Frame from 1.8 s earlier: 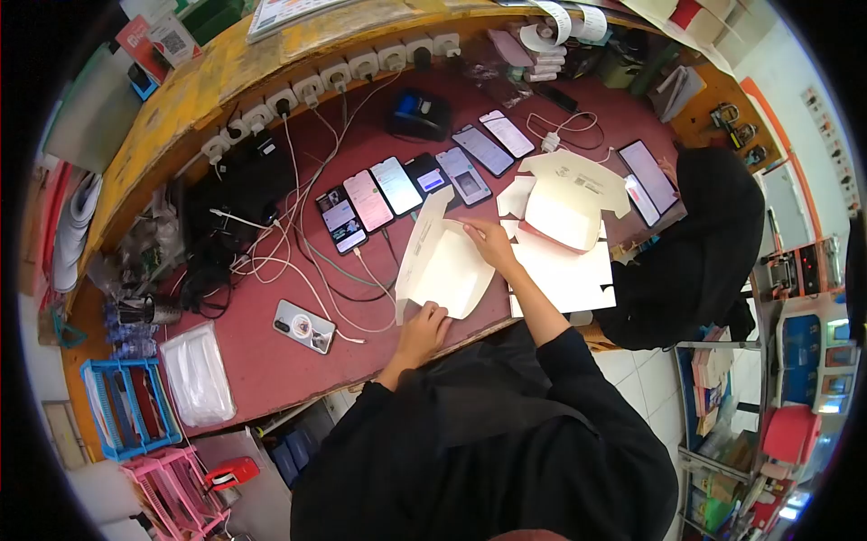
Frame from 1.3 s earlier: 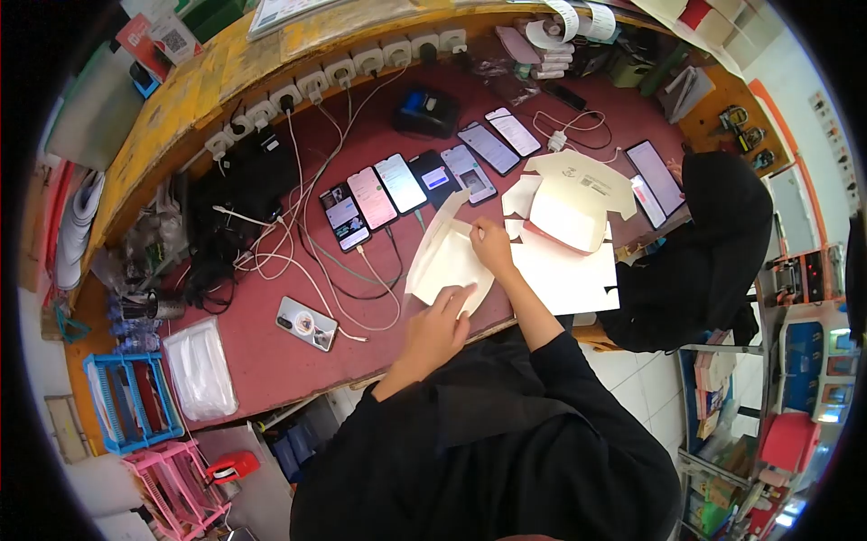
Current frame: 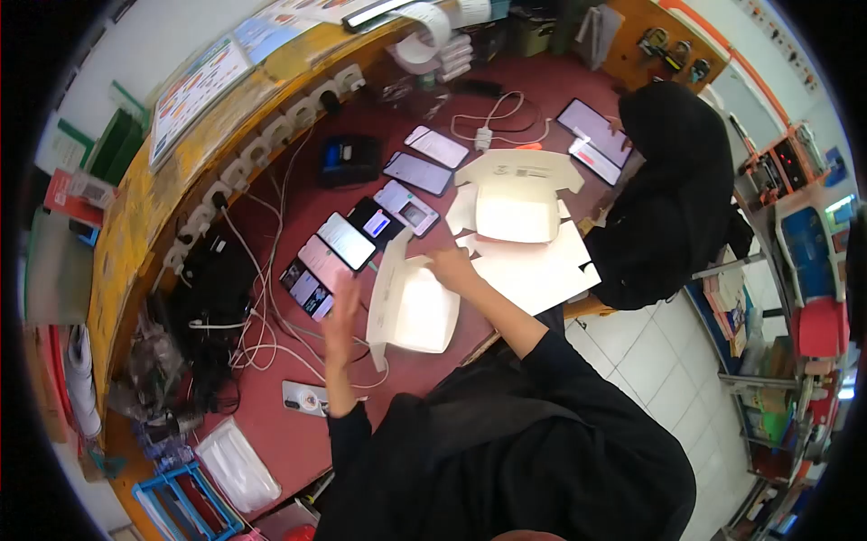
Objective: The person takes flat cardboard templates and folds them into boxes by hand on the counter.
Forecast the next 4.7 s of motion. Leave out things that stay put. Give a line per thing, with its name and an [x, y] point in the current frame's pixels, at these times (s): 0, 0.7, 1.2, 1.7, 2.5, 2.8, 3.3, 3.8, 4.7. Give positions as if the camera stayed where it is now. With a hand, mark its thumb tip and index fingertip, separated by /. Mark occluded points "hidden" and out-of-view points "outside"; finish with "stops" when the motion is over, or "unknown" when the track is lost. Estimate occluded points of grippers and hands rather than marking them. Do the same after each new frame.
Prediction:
red and white cardboard box: [516, 200] [489, 225] [417, 292] [412, 294] [411, 288] [413, 289] [408, 292] [407, 293] [402, 303]
left hand: [323, 317]/[342, 276] [422, 365]/[424, 344] [423, 356]/[419, 354] [419, 354]/[415, 349] [421, 354]/[409, 339] [421, 354]/[415, 343] [429, 357]/[428, 349] [426, 354]/[417, 350] [445, 384]/[444, 361]
right hand: [428, 267]/[431, 257] [467, 220]/[464, 207] [422, 254]/[408, 247] [564, 117]/[590, 113] [403, 346]/[404, 336] [407, 343]/[409, 333] [432, 349]/[433, 341] [456, 339]/[453, 310] [397, 406]/[379, 408]

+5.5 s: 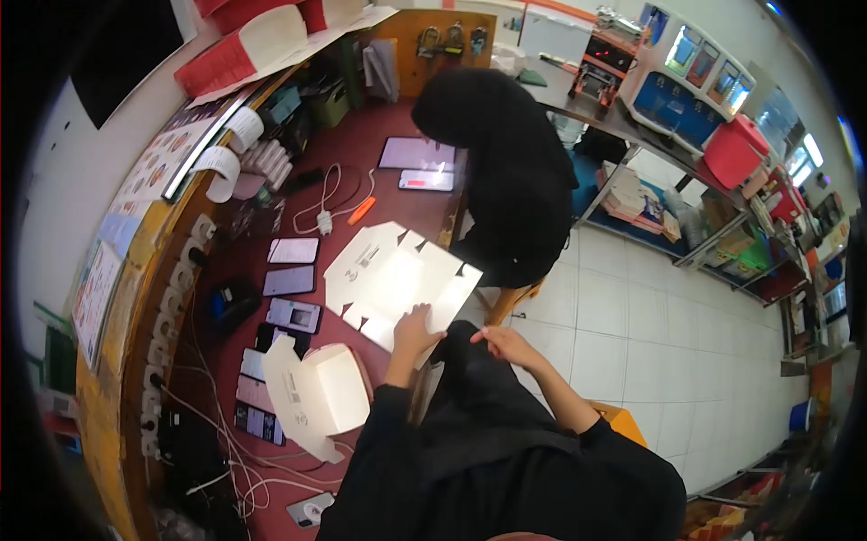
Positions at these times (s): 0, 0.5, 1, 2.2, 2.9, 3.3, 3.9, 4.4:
red and white cardboard box template: [400, 287] [389, 280] [393, 317] [502, 384] [487, 391] [466, 309] [433, 318] [446, 338]
left hand: [442, 332]/[425, 303] [414, 331]/[411, 316] [387, 335]/[394, 314] [476, 388]/[485, 381] [455, 366]/[455, 358] [424, 364]/[418, 345] [393, 365]/[385, 344] [389, 351]/[382, 349]
right hand: [483, 328]/[474, 342] [418, 272]/[425, 259] [452, 357]/[446, 324] [512, 367]/[500, 354] [518, 414]/[497, 370] [545, 327]/[537, 308] [378, 323]/[385, 319] [414, 348]/[414, 345]

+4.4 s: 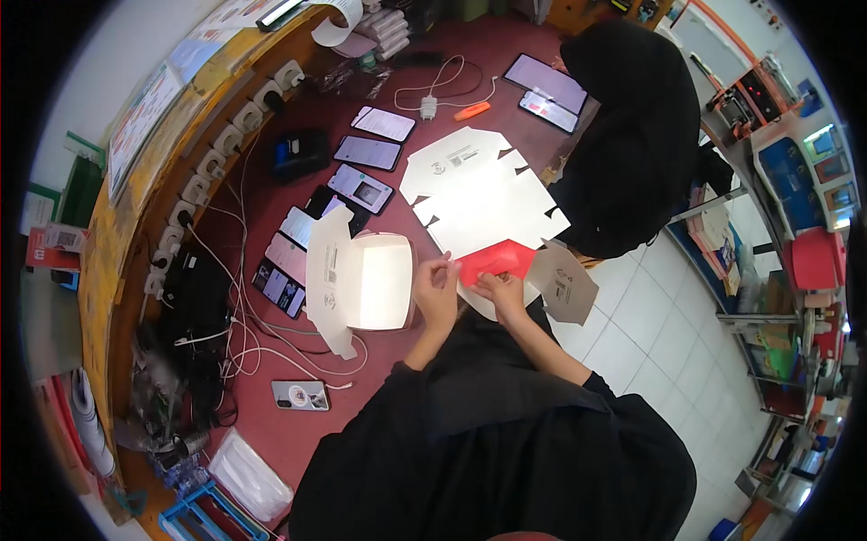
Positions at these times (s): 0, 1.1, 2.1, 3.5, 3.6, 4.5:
red and white cardboard box: hidden hidden hidden [293, 376] [279, 389] [337, 349]
red and white cardboard box: [366, 281] [366, 281] [366, 281] [363, 252] [372, 262] hidden
red and white cardboard box template: [515, 277] [512, 276] [540, 300] [498, 214] stops
left hand: [457, 267]/[449, 261] [499, 244]/[487, 228] [470, 318]/[463, 293] [343, 395]/[295, 422] [335, 411]/[285, 440] [365, 400]/[283, 380]
right hand: [480, 273]/[480, 269] [450, 267]/[461, 254] [482, 308]/[471, 283] [406, 236]/[405, 226] [409, 236]/[409, 227] [352, 245]/[329, 255]

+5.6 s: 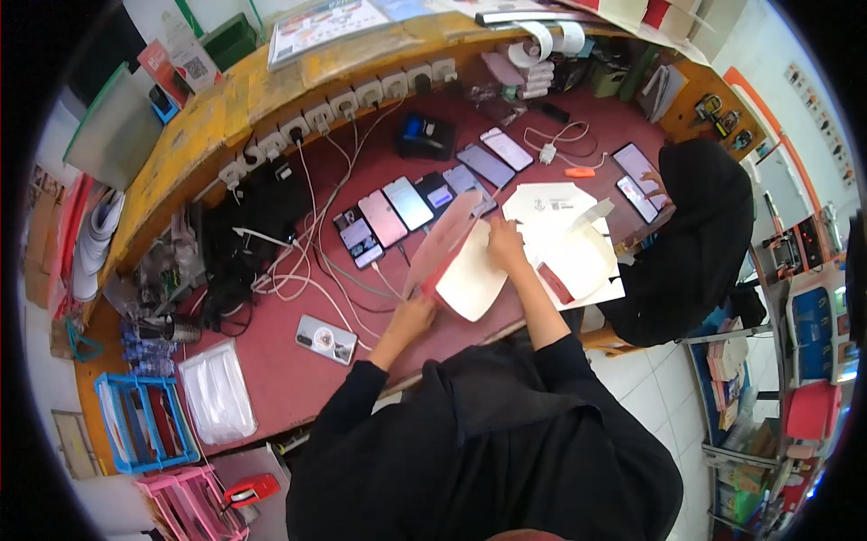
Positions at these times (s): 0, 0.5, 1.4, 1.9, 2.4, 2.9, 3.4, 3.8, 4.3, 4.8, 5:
red and white cardboard box: [461, 264] [457, 258] [454, 255] [454, 251] [455, 254] [457, 255] [430, 248] hidden hidden hidden hidden
red and white cardboard box template: [574, 261] [574, 261] [574, 261] [574, 261] [574, 261] [574, 262] [478, 252] [456, 250] stops
left hand: [433, 311]/[431, 306] [440, 309]/[437, 302] [446, 310]/[443, 305] [446, 308]/[444, 301] [462, 314]/[461, 308] [466, 312]/[460, 308] [458, 317]/[454, 307] [461, 309]/[456, 301] [459, 310]/[454, 298] [460, 304]/[455, 293] [467, 305]/[465, 299]
right hand: [492, 236]/[493, 225] [492, 237]/[483, 221] [444, 267]/[452, 250] [450, 297]/[453, 283] [462, 309]/[465, 302] [608, 245]/[615, 227] [483, 220]/[479, 206] [481, 221]/[475, 209] [435, 290]/[437, 275] [449, 289]/[452, 273] [462, 291]/[470, 287]

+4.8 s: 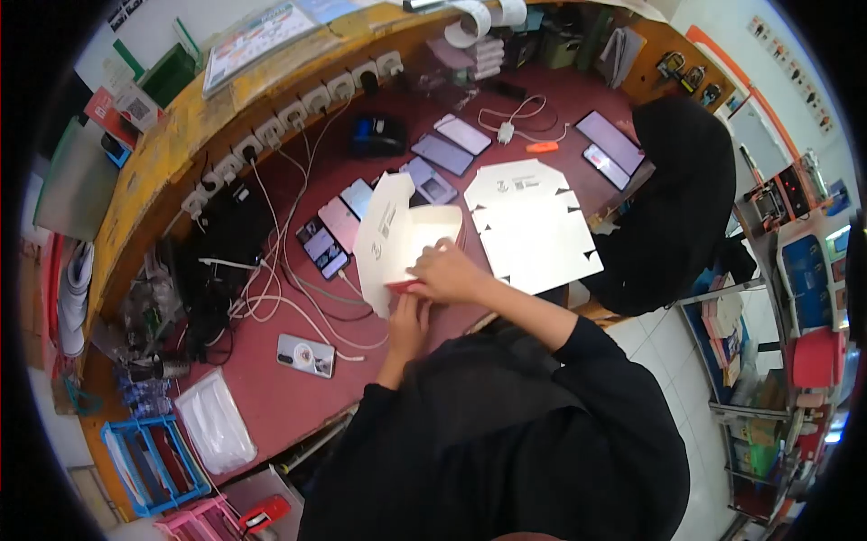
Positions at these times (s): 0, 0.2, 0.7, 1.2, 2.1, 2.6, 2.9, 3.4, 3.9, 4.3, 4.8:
red and white cardboard box template: [531, 226] [531, 226] [531, 226] [531, 226] [571, 201] [601, 178] [611, 220] [651, 247] [672, 280] stops
left hand: [428, 302]/[422, 292] [435, 303]/[432, 297] [440, 307]/[439, 302] [500, 318]/[495, 309] [555, 248]/[543, 252] [558, 265]/[568, 243] [548, 248]/[563, 229] [575, 267]/[586, 255] [597, 293]/[600, 263] [591, 308]/[595, 280] [595, 292]/[597, 264]
right hand: [412, 290]/[414, 272] [428, 289]/[436, 284] [438, 301]/[440, 292] [583, 302]/[601, 291] [568, 274]/[572, 265] [596, 256]/[596, 226] [567, 271]/[580, 248] [622, 304]/[625, 276] [590, 326]/[614, 303] [586, 318]/[612, 294] [586, 319]/[612, 293]

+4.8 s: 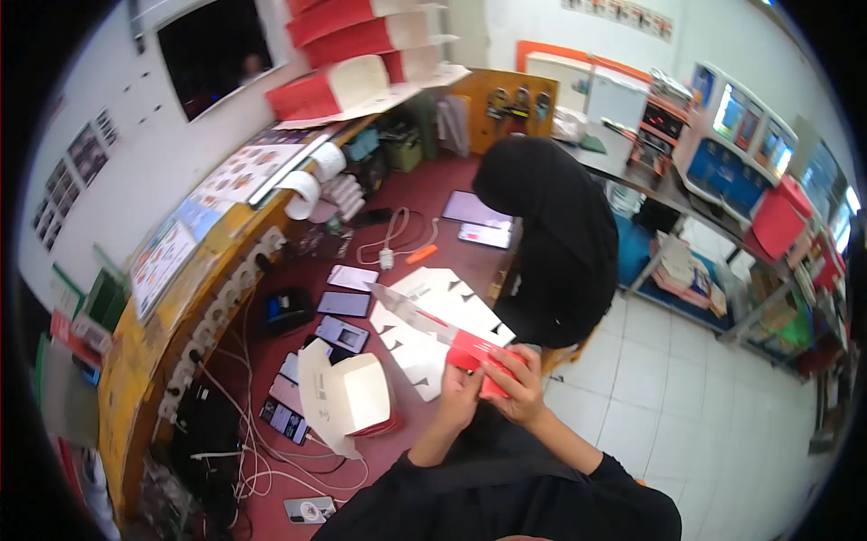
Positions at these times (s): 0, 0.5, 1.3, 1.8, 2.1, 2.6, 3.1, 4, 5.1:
red and white cardboard box template: [474, 353] [449, 370] [476, 418] [486, 339] [458, 351] [464, 366] [471, 371] [483, 357] [436, 353]
left hand: [482, 367]/[474, 344] [452, 375]/[455, 360] [469, 408]/[464, 384] [467, 384]/[432, 373] [441, 387]/[417, 372] [418, 401]/[421, 379] [434, 370]/[432, 368] [442, 349]/[428, 348] [412, 383]/[408, 375]
right hand: [480, 394]/[486, 364] [458, 393]/[467, 350] [475, 412]/[469, 398] [550, 324]/[538, 311] [500, 336]/[493, 333] [427, 371]/[433, 365] [442, 371]/[448, 367] [434, 383]/[441, 371] [418, 381]/[414, 370]

